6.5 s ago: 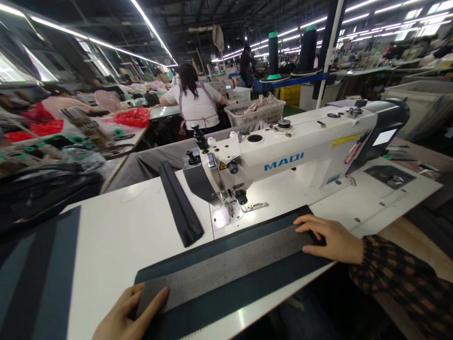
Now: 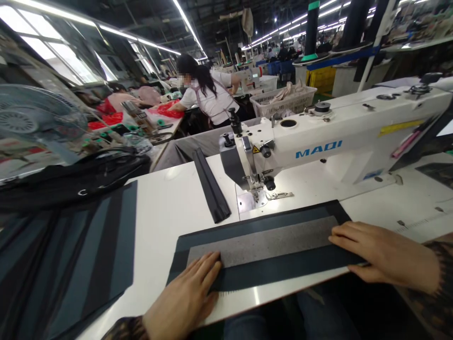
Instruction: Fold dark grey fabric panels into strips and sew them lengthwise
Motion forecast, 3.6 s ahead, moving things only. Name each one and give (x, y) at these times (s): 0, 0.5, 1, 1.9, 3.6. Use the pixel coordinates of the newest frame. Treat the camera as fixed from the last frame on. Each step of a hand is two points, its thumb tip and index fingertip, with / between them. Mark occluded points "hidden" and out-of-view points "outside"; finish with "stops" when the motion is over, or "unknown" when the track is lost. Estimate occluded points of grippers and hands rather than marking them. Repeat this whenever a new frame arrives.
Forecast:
dark grey fabric panel: (263, 261) (261, 243) (273, 233) (284, 285) (222, 315)
light grey interfacing strip: (265, 244) (263, 235) (273, 232) hidden (217, 327)
left hand: (212, 287)/(226, 264) (228, 254)/(229, 258) (231, 249)/(247, 214) (263, 297)/(279, 288) outside/(192, 310)
right hand: (353, 258)/(330, 243) (328, 236)/(327, 238) (328, 230)/(306, 199) (301, 242)/(285, 237) (270, 271)/(268, 253)

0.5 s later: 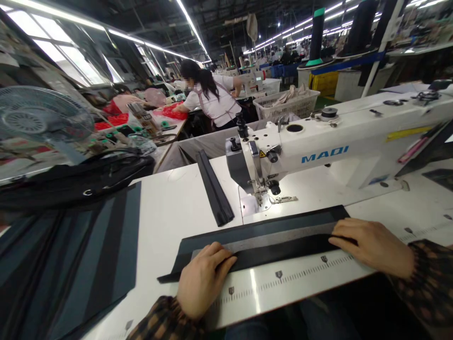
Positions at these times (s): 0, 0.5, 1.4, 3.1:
dark grey fabric panel: (265, 247) (278, 237) (289, 292) (226, 321)
light grey interfacing strip: (268, 239) (278, 236) hidden (221, 333)
left hand: (233, 258)/(233, 262) (235, 252)/(251, 217) (269, 304)/(285, 295) outside/(196, 315)
right hand: (334, 241)/(333, 244) (334, 236)/(311, 204) (307, 248)/(290, 242) (275, 277)/(272, 258)

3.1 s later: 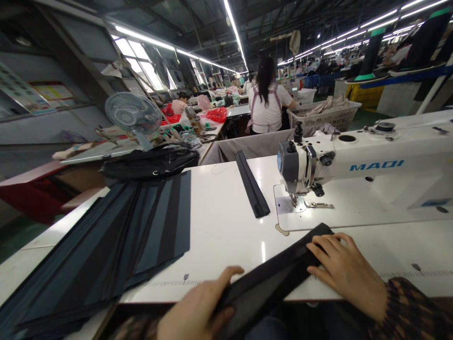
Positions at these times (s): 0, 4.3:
dark grey fabric panel: (268, 283) (263, 254)
light grey interfacing strip: (263, 291) (265, 242)
right hand: (310, 263)/(307, 246) (338, 255)/(327, 248)

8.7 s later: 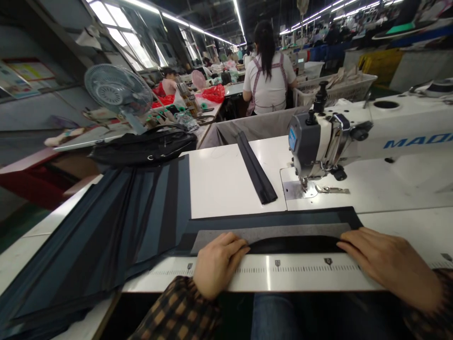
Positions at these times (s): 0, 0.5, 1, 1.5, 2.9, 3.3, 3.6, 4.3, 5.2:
dark grey fabric panel: (276, 238) (271, 237) (269, 235) (260, 227) (265, 228) (261, 233) (264, 236) (270, 243) (336, 309)
light grey interfacing strip: (276, 231) (273, 228) (272, 230) (248, 228) (304, 222) hidden hidden hidden hidden
left hand: (246, 249)/(249, 248) (247, 242)/(247, 245) (273, 246)/(268, 240) (297, 248)/(289, 242) (297, 242)/(297, 212) (300, 236)/(302, 229) (299, 233)/(302, 237) (301, 250)/(307, 242) (321, 262)/(321, 242)
right hand: (348, 249)/(341, 245) (337, 234)/(342, 238) (334, 234)/(341, 236) (331, 237)/(339, 236) (324, 235)/(314, 208) (328, 227)/(326, 235) (329, 232)/(324, 237) (340, 241)/(325, 237) (329, 243)/(312, 227)

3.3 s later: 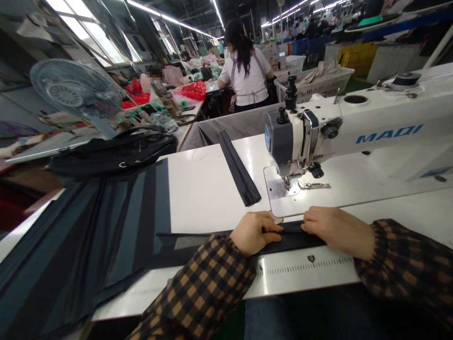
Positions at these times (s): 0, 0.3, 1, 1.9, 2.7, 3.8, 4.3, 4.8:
dark grey fabric panel: (244, 241) (247, 244) (253, 250) (320, 310) (326, 290) (327, 285) (319, 282) (315, 279)
left hand: (283, 239)/(286, 231) (281, 237)/(286, 240) (284, 255)/(290, 245) (304, 264)/(304, 244) (307, 263)/(303, 231) (304, 256)/(304, 236) (294, 235)/(293, 219) (294, 230)/(289, 210)
right hand: (311, 228)/(309, 236) (311, 233)/(308, 238) (322, 240)/(308, 238) (312, 243)/(295, 228) (316, 253)/(298, 233) (313, 239)/(297, 229) (311, 241)/(296, 226) (309, 243)/(295, 223)

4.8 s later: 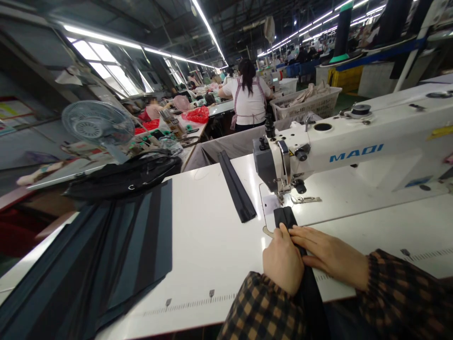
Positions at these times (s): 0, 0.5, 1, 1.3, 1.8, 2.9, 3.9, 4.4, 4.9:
dark grey fabric panel: (310, 297) (302, 280) (292, 264) (292, 251) (295, 267) (304, 280) (305, 263) (297, 266) (301, 266)
left hand: (289, 247)/(284, 226) (281, 241)/(276, 218) (279, 221)/(281, 221) (280, 224)/(283, 228) (280, 223)/(278, 220) (284, 235)/(282, 218) (285, 217)/(283, 210) (284, 222)/(286, 208) (283, 219)/(284, 205)
right hand: (303, 259)/(289, 239) (297, 261)/(284, 226) (298, 265)/(284, 227) (296, 262)/(284, 226) (296, 266)/(283, 225) (300, 251)/(283, 224) (299, 231)/(282, 214) (298, 234)/(284, 215) (293, 227)/(283, 211)

